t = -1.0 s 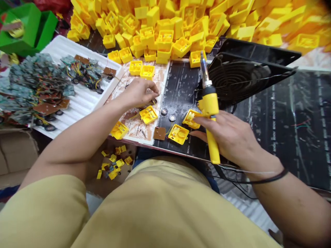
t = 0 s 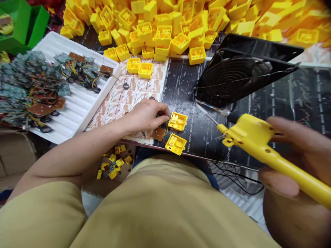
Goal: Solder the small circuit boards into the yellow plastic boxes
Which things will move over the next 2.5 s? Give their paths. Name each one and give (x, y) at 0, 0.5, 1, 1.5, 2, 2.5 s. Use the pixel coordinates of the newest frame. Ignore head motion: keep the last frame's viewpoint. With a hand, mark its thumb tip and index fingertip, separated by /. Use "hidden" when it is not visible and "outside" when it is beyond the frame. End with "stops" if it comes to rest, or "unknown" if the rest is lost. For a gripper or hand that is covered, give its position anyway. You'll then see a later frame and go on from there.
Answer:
yellow soldering gun: (253, 140) (218, 144) (222, 142) (226, 141) (222, 146) (210, 147)
right hand: (255, 158)/(269, 118) (213, 151)/(222, 152) (222, 151)/(223, 153) (223, 149)/(230, 139) (221, 157)/(227, 144) (210, 155)/(220, 158)

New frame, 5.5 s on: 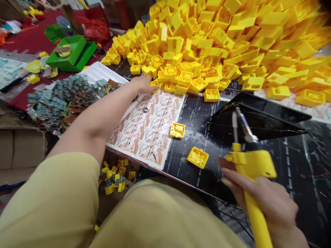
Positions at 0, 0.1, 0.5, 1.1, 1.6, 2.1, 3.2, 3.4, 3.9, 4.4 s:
yellow soldering gun: (252, 169) (235, 158) (218, 156) (245, 164) (218, 152) (212, 150) (224, 149) (192, 135) (202, 145) (231, 186)
yellow plastic box: (198, 157) (198, 157) (199, 165) (213, 171) (205, 167) (205, 170) (214, 168) hidden hidden hidden
yellow plastic box: (177, 130) (177, 130) (178, 164) (193, 161) (187, 163) (194, 162) (200, 160) (199, 161) (197, 164) (201, 166)
yellow plastic box: (156, 85) (158, 94) (171, 147) (170, 149) (168, 150) (173, 154) (173, 154) (182, 152) (185, 155) (187, 157)
yellow plastic box: hidden hidden (170, 133) (165, 132) (167, 140) (168, 135) (171, 149) stops
green wired circuit board: hidden hidden hidden hidden hidden hidden hidden (138, 105) (142, 148) hidden
right hand: (220, 172)/(218, 166) (206, 170)/(211, 162) (199, 173)/(199, 163) (209, 181)/(219, 167) (195, 175)/(199, 159) (194, 170)/(195, 156) (201, 163)/(205, 149) (174, 158)/(174, 142) (181, 164)/(182, 155) (231, 192)/(233, 173)

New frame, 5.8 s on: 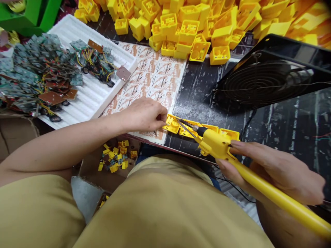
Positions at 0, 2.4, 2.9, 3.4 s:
yellow soldering gun: (218, 147) hidden (246, 123) hidden
yellow plastic box: (229, 136) hidden (205, 135) (205, 135)
yellow plastic box: (209, 130) hidden (190, 131) (190, 131)
brown wired circuit board: (123, 73) (101, 60) hidden hidden
left hand: (160, 122)/(160, 123) (115, 40)/(117, 50) (161, 123)/(163, 124) (161, 127)/(161, 127)

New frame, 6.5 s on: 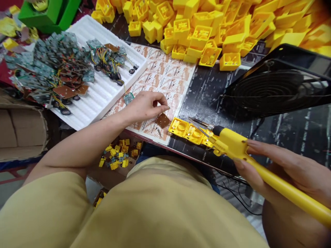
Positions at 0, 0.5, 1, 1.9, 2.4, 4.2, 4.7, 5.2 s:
yellow soldering gun: hidden hidden (222, 151) hidden hidden (253, 139) (267, 160) (228, 153)
brown wired circuit board: (163, 121) (165, 123) hidden hidden (163, 123) (156, 120) hidden hidden
left hand: (168, 109)/(166, 110) (169, 115)/(172, 117) (168, 120)/(171, 121) (171, 122)/(173, 122) (126, 85)/(122, 83) (174, 98)/(169, 100) (179, 117)/(179, 120) (179, 118)/(178, 120)

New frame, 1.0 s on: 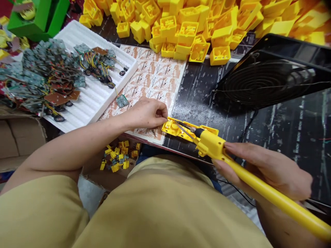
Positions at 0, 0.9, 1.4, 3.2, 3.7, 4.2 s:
yellow soldering gun: (213, 147) hidden hidden (242, 133) (256, 153) (219, 150)
yellow plastic box: (210, 132) (210, 132) hidden (200, 134) stops
brown wired circuit board: hidden hidden (158, 123) (150, 121) hidden hidden
left hand: (161, 120)/(164, 120) (164, 121)/(166, 122) (117, 88)/(113, 87) (162, 98)/(160, 101) (172, 117)/(172, 119) (171, 117)/(172, 119)

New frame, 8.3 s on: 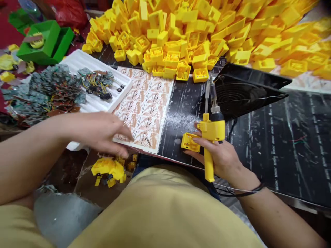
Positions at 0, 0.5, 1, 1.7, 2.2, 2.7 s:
yellow soldering gun: (211, 132) (224, 128) (215, 129) (168, 122) (200, 128) hidden
yellow plastic box: (191, 143) (196, 133) (191, 138) (189, 143) (187, 146) hidden
yellow plastic box: (201, 74) (200, 72) (166, 133) (162, 138) (168, 140) (180, 136)
yellow plastic box: (183, 72) (175, 94) (167, 116) (147, 131) (150, 141) hidden
right hand: (191, 149)/(192, 140) (193, 142)/(202, 129) (189, 147)/(195, 134) (166, 144)/(159, 133) (182, 157)/(183, 136) unknown

